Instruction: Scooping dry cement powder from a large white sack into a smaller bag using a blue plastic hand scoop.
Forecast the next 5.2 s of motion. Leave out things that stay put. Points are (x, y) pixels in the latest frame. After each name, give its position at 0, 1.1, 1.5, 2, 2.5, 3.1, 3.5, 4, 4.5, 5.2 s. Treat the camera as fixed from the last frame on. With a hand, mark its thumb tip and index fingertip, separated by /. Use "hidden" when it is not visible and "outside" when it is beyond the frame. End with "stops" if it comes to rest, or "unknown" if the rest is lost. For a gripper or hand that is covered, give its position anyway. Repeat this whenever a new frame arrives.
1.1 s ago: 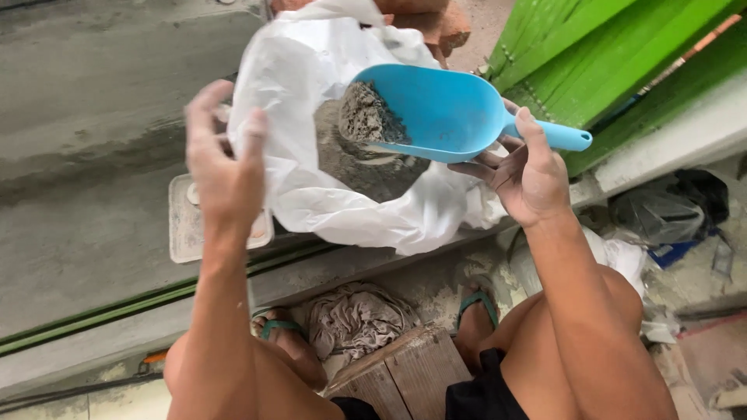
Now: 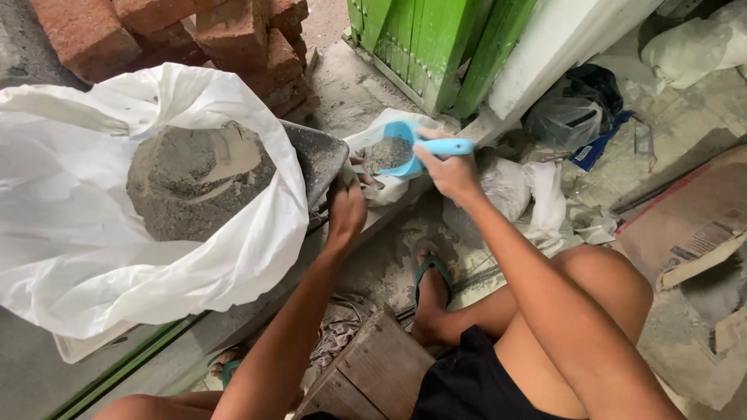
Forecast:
blue plastic hand scoop: (409, 149) (421, 101) (407, 125) (442, 43) (223, 170) (232, 155) (243, 141) (253, 123) (409, 69) (446, 122)
left hand: (353, 178)/(361, 161) (356, 183)/(366, 176) (362, 183)/(356, 154) (398, 260)/(383, 211) outside (44, 255)/(36, 224) (32, 239)/(20, 209) outside (263, 246)/(256, 229) (430, 248)/(401, 231)
right hand: (414, 147)/(420, 132) (411, 97)/(418, 70) (397, 127)/(398, 101) (506, 40)/outside (245, 179)/(221, 147) (236, 157)/(240, 131) (253, 123)/(262, 111) (293, 104)/(287, 90) (476, 83)/(465, 52) (471, 112)/(474, 103)

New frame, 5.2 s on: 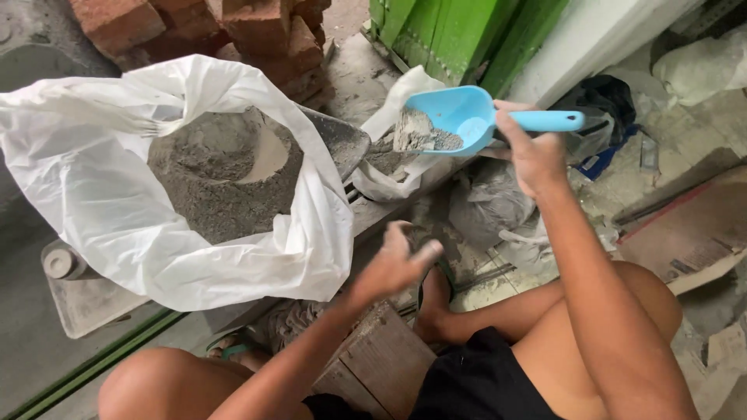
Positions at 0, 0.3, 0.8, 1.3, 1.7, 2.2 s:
blue plastic hand scoop: (467, 120) (420, 141) (436, 116) (434, 62) (266, 148) (273, 139)
left hand: (445, 243)/(414, 226) (388, 174)/(370, 186) (377, 179)/(378, 183) (394, 322)/(390, 273) (139, 230)/(86, 230) (46, 238)/(86, 240)
right hand: (493, 112)/(495, 103) (419, 153)/(417, 133) (443, 129)/(435, 116) (511, 86)/(499, 46) (284, 165)/(281, 127) (277, 128)/(282, 117)

